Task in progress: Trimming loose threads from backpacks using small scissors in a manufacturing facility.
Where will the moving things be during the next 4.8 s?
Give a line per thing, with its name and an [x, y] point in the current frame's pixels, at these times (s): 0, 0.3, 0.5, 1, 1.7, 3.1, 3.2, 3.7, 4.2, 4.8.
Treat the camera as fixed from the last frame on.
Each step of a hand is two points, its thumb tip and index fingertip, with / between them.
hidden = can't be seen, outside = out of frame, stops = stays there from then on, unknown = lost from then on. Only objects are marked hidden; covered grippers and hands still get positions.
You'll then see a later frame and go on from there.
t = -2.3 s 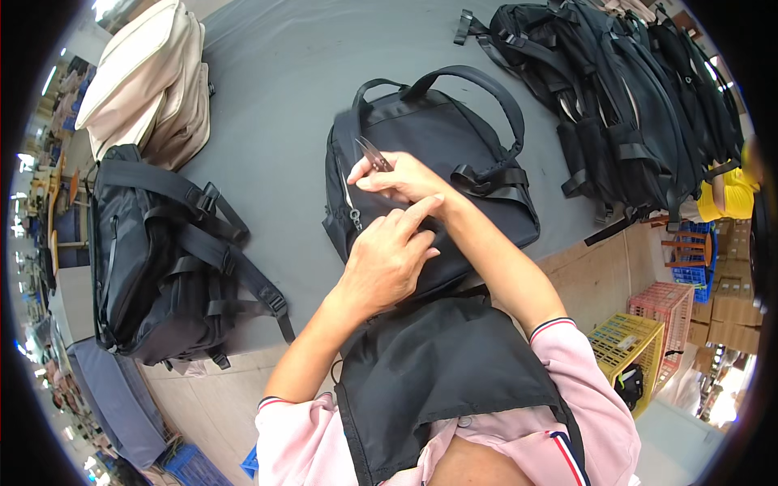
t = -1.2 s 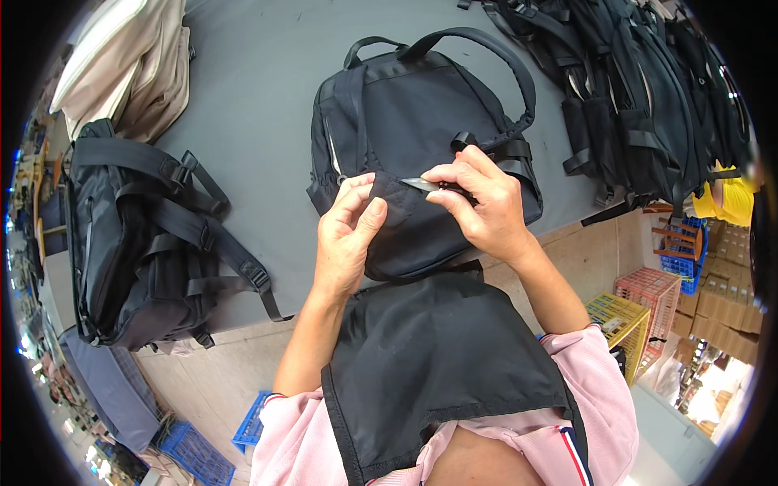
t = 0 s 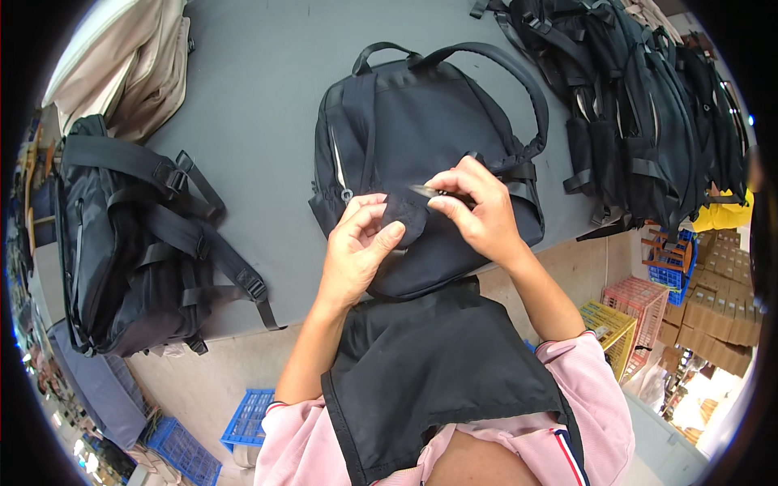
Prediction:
black backpack: [425, 170] [419, 170] [415, 160] [416, 158] [410, 162] [434, 157] [436, 157] [428, 160] stops
small thread snips with orange loop: [438, 193] [440, 178] [425, 237] [421, 225] [432, 125] [435, 276] [450, 262] [471, 209] [437, 234] [436, 240]
left hand: [402, 226]/[402, 208] [373, 183]/[375, 170] [386, 168]/[380, 148] [319, 167]/[331, 155] [400, 301]/[407, 267] [412, 297]/[406, 238] [410, 303]/[417, 242] [415, 237]/[413, 235] [415, 238]/[418, 230] [412, 245]/[410, 239]
right hand: [433, 199]/[435, 187] [425, 186]/[431, 174] [406, 240]/[412, 224] [402, 234]/[409, 235] [420, 131]/[431, 119] [436, 272]/[411, 255] [435, 259]/[420, 246] [445, 220]/[458, 188] [438, 244]/[445, 224] [440, 246]/[448, 235]

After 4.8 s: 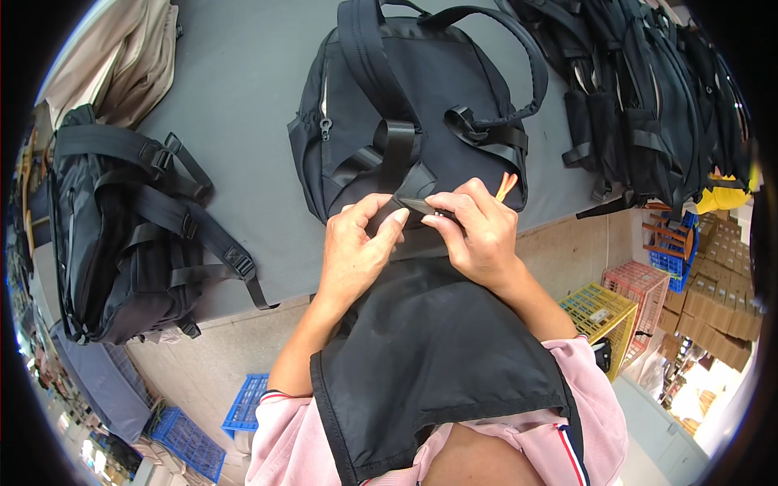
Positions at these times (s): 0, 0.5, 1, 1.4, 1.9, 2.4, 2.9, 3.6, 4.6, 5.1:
black backpack: [413, 124] [403, 122] [403, 124] [416, 122] [420, 119] [424, 121] [419, 105] [413, 124] [412, 109] [406, 105]
small thread snips with orange loop: [425, 208] [459, 164] [363, 228] [425, 187] [435, 208] [436, 205] [536, 164] [419, 23] [410, 17] [360, 17]
left hand: [401, 215]/[400, 208] [438, 266]/[435, 249] [337, 180]/[321, 194] [355, 162]/[377, 172] [355, 157]/[377, 172] [359, 157]/[376, 177] [394, 132]/[353, 76] [381, 4]/[374, 14] [351, 5]/[367, 14] [343, 27]/[350, 22]
right hand: [431, 214]/[438, 201] [451, 176]/[460, 149] [373, 222]/[348, 208] [423, 185]/[413, 166] [447, 219]/[443, 195] [443, 215]/[442, 196] [501, 138]/[500, 126] [409, 28]/[413, 31] [404, 20]/[412, 18] [361, 21]/[366, 11]

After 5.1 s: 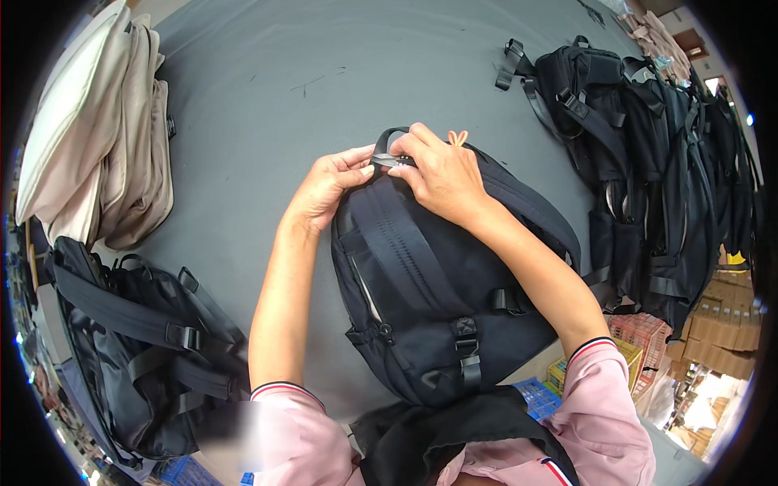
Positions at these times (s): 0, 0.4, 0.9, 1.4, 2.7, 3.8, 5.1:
black backpack: [444, 270] [445, 262] [465, 268] [466, 296] [502, 364] [491, 360] [487, 355]
small thread snips with orange loop: [395, 160] [550, 110] [550, 296] [547, 291] [583, 363] [574, 360] [574, 350]
left hand: [373, 168]/[377, 149] [337, 156]/[344, 132] [534, 306]/[528, 293] [540, 264]/[548, 243] [563, 335]/[529, 337] [562, 329]/[524, 336] [562, 321]/[530, 323]
right hand: [397, 166]/[402, 153] [531, 114]/[545, 92] [536, 294]/[560, 275] [528, 300]/[547, 271] [579, 370]/[587, 356] [579, 364]/[584, 358] [583, 353]/[587, 344]

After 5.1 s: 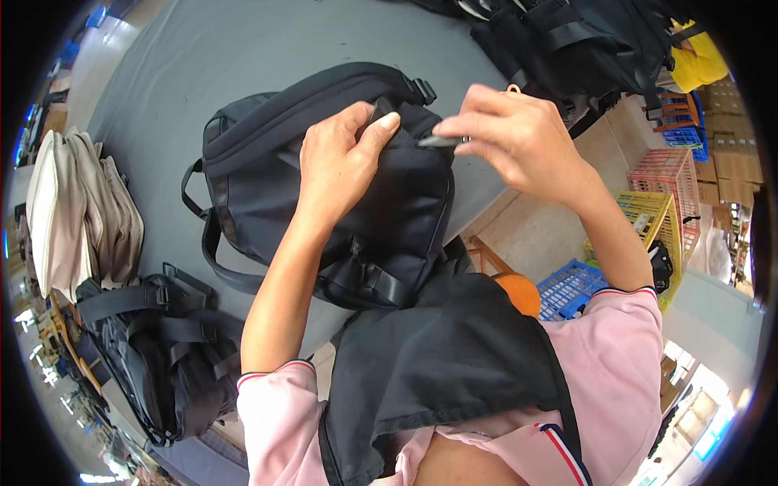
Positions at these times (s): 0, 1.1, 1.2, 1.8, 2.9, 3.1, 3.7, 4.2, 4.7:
black backpack: [331, 192] [272, 254] [274, 254] [277, 256] stops
small thread snips with orange loop: [442, 142] [379, 258] [379, 258] [402, 248] [390, 249] [386, 244] [406, 244] [383, 255] [420, 237]
left hand: [392, 117]/[363, 141] [284, 246]/[305, 244] [285, 246]/[306, 244] [300, 245]/[322, 244] [356, 241]/[364, 254] stops
right hand: [468, 143]/[452, 126] [358, 263]/[352, 259] [358, 264]/[350, 262] [382, 259]/[383, 252] [407, 257]/[392, 252] [407, 258]/[395, 253] [394, 261]/[384, 246] [383, 265]/[385, 253] [399, 250]/[396, 252]

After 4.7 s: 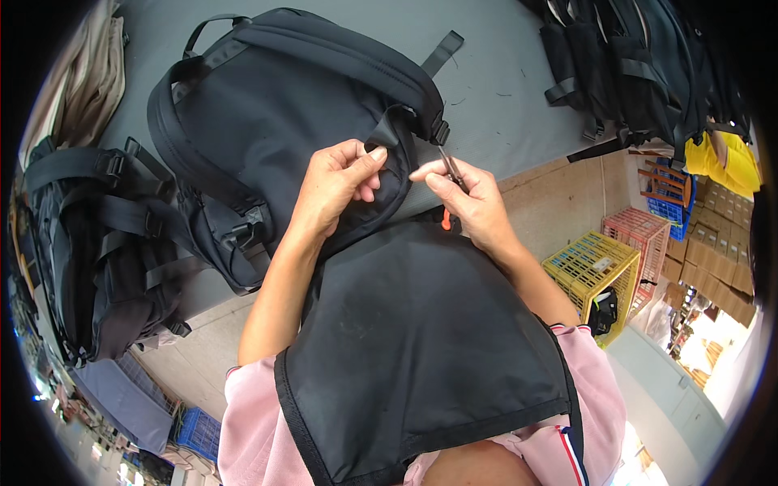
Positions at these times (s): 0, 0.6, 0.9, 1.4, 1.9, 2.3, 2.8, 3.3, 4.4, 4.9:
black backpack: [287, 140] [287, 134] [292, 129] [285, 134] [297, 126] [291, 136] [288, 144] [285, 141] [269, 144] [274, 148]
small thread snips with orange loop: [452, 171] [447, 161] [443, 111] [464, 114] [468, 119] [515, 154] [468, 163] [456, 161] [388, 144] [420, 113]
left hand: [384, 149]/[378, 171] [388, 155]/[382, 149] [351, 119]/[362, 129] [341, 148]/[329, 138] [445, 214]/[365, 151] [422, 177]/[404, 146] [428, 191]/[405, 160] [433, 186]/[412, 161] [365, 205]/[428, 215] [403, 223]/[389, 197]
right hand: [426, 177]/[418, 180] [421, 160]/[408, 169] [421, 107]/[411, 94] [455, 105]/[439, 101] [430, 121]/[410, 83] [481, 141]/[480, 117] [464, 178]/[472, 150] [462, 171]/[467, 148] [380, 159]/[357, 166] [382, 140]/[377, 116]

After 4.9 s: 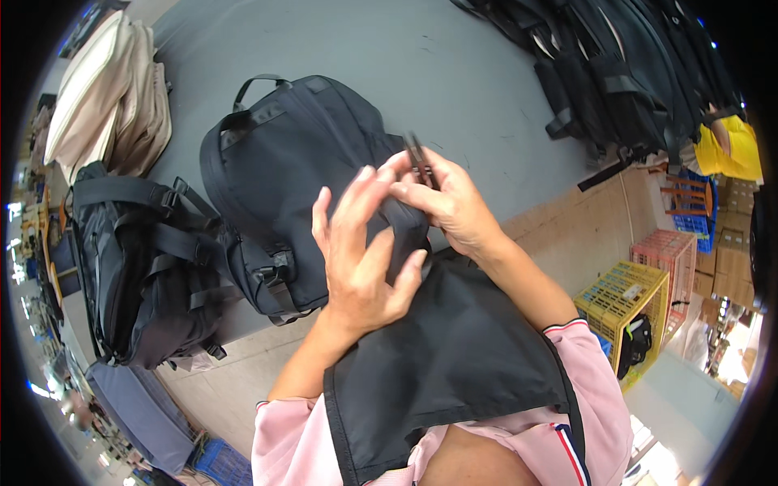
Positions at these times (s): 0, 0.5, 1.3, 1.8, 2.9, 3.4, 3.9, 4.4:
black backpack: [310, 194] [309, 192] [308, 190] [320, 190] [335, 187] [316, 187] [312, 190] [309, 190]
small thread snips with orange loop: [421, 164] [439, 206] [412, 206] [466, 191] [491, 190] [465, 205] [460, 206] [472, 202]
left hand: [413, 253]/[399, 232] [398, 236]/[385, 208] [401, 238]/[388, 210] [308, 222]/[301, 213] [421, 223]/[424, 178] [421, 192]/[428, 199] [418, 196]/[422, 205] [419, 195]/[428, 195]
right hand: [392, 187]/[388, 169] [440, 216]/[436, 188] [427, 216]/[420, 192] [448, 195]/[450, 182] [464, 200]/[455, 195] [457, 216]/[463, 190] [458, 214]/[460, 193] [443, 201]/[442, 188]

